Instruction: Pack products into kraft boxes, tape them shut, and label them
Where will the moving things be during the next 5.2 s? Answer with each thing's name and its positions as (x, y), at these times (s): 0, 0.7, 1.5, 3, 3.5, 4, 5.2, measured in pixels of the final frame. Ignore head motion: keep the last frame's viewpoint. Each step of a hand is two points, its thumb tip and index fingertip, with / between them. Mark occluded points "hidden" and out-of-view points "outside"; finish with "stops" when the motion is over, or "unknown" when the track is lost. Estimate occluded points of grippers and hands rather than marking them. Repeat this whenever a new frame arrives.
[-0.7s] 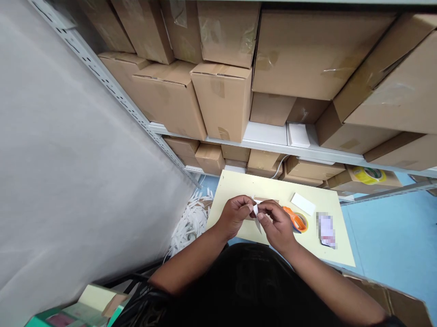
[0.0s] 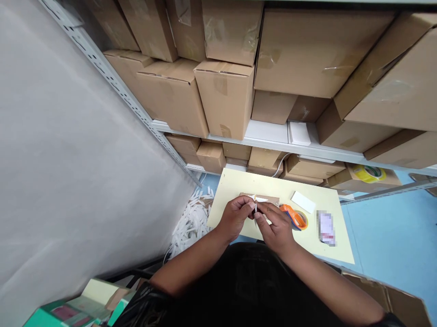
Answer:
white adhesive label: (255, 208) (256, 219) (240, 201) (262, 202) (258, 205) (258, 205) (289, 189)
small taped kraft box: (260, 203) (260, 203) (260, 203) (260, 203) (260, 203) (260, 203) (308, 191)
left hand: (255, 204)/(254, 210) (254, 212)/(251, 215) (201, 215)/(199, 217) (248, 203)/(247, 208) (246, 206)/(244, 210) (243, 205)/(242, 206) (265, 185)/(264, 181)
right hand: (257, 215)/(251, 203) (258, 212)/(254, 213) (258, 198)/(256, 204) (276, 208)/(275, 207) (271, 210)/(266, 207) (274, 210)/(271, 205) (315, 203)/(305, 199)

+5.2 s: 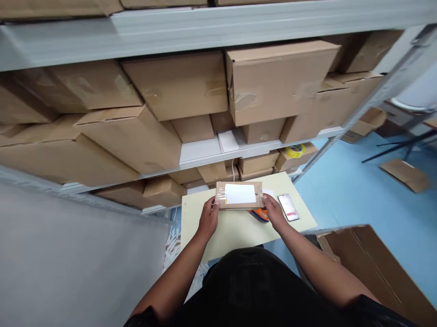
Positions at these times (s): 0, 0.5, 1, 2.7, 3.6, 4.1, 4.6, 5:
white adhesive label: (240, 193) (287, 209) (398, 251) (416, 290) hidden hidden hidden hidden
small taped kraft box: (240, 195) (281, 208) (372, 244) (414, 290) hidden hidden hidden hidden
left hand: (217, 201)/(218, 196) (260, 204)/(261, 197) (365, 231)/(358, 225) (361, 236)/(354, 240) outside outside outside outside
right hand: (264, 196)/(259, 195) (321, 232)/(306, 222) outside/(412, 275) (416, 261)/(395, 261) (261, 267)/(259, 267) (201, 294)/(208, 291) outside outside

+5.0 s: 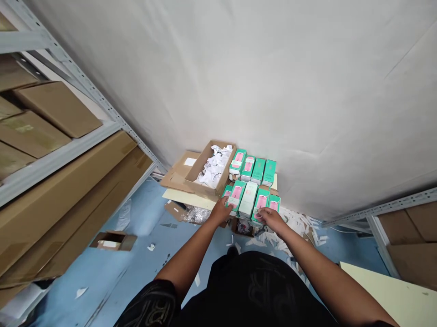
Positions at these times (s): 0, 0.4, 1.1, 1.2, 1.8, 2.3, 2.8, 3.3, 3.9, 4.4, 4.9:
green and pink product box: (236, 195) (236, 195) (236, 195) (236, 196) (233, 195) (245, 196) (305, 225) outside outside outside outside
left hand: (232, 205)/(230, 198) (234, 203)/(233, 201) (235, 204)/(234, 200) (235, 204)/(234, 201) (235, 201)/(234, 200) (243, 200)/(246, 197) (300, 235)/(301, 224) (393, 318)/(383, 309) outside outside outside
right hand: (259, 210)/(258, 215) (238, 203)/(239, 204) (242, 201)/(243, 202) (245, 201)/(246, 202) (238, 201)/(240, 200) (260, 185)/(263, 186) (314, 222)/(313, 220) outside outside outside outside

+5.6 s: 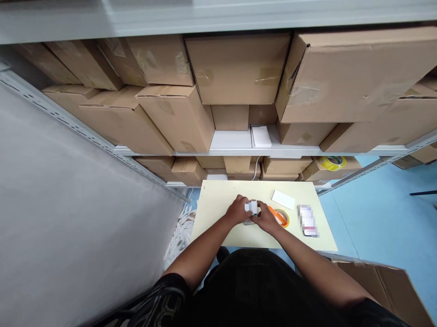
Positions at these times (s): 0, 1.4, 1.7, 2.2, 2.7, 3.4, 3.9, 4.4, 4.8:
green and pink product box: (251, 211) (252, 215) (252, 216) (247, 219) (253, 217) (241, 188) stops
pale blue bottle: hidden (252, 213) (252, 212) (242, 201) (250, 195) (259, 197) (259, 202) (262, 201) (266, 200)
left hand: (250, 214)/(250, 205) (253, 221)/(249, 210) (253, 222)/(249, 211) (236, 201)/(231, 193) (233, 200)/(247, 205) (253, 213)/(257, 204) (261, 222)/(258, 205) (267, 220)/(260, 202) (271, 215)/(264, 200)
right hand: (252, 217)/(255, 202) (254, 224)/(254, 205) (253, 226)/(254, 208) (254, 226)/(256, 210) (251, 200)/(249, 187) (261, 184)/(255, 179) (262, 191)/(261, 181) (264, 197)/(263, 185) (268, 196)/(266, 184)

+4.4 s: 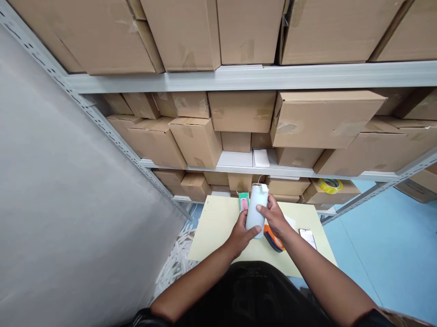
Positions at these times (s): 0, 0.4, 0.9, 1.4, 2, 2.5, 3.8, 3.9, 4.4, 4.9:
pale blue bottle: (257, 211) (261, 210) (252, 204) (245, 205) (244, 208) (246, 209) (251, 218) (254, 223) (272, 225) (284, 224)
left hand: (260, 227)/(256, 213) (263, 223)/(260, 211) (255, 218)/(251, 205) (248, 213)/(246, 202) (242, 210)/(249, 209) (244, 213)/(250, 208) (254, 224)/(256, 213) (256, 230)/(260, 221) (273, 232)/(281, 228) (250, 200)/(237, 193)
right hand: (258, 205)/(259, 197) (262, 205)/(261, 196) (250, 200)/(254, 193) (242, 199)/(248, 192) (225, 278)/(215, 236) (239, 272)/(234, 235) (254, 205)/(257, 193) (260, 206)/(262, 192) (278, 213)/(276, 207) (288, 217)/(291, 211)

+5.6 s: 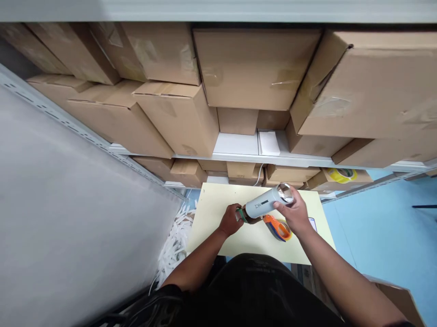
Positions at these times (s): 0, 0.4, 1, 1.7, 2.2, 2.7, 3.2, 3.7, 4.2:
green and pink product box: (245, 214) (251, 236) (261, 232) (245, 228) (248, 236) (249, 233) (249, 231) (251, 235) (253, 234)
pale blue bottle: (267, 202) (249, 208) (279, 204) (259, 227) (253, 237) (252, 235) (250, 233) hidden hidden
left hand: (240, 220)/(241, 207) (243, 232)/(243, 211) (252, 237)/(257, 225) (247, 239)/(243, 221) (250, 246)/(247, 226) unknown
right hand: (272, 201)/(279, 185) (249, 211)/(256, 194) (280, 207)/(290, 193) (256, 235)/(260, 213) (260, 245)/(246, 232) (264, 233)/(263, 224) (255, 236)/(258, 231) (256, 242)/(257, 229) (256, 242)/(257, 228)

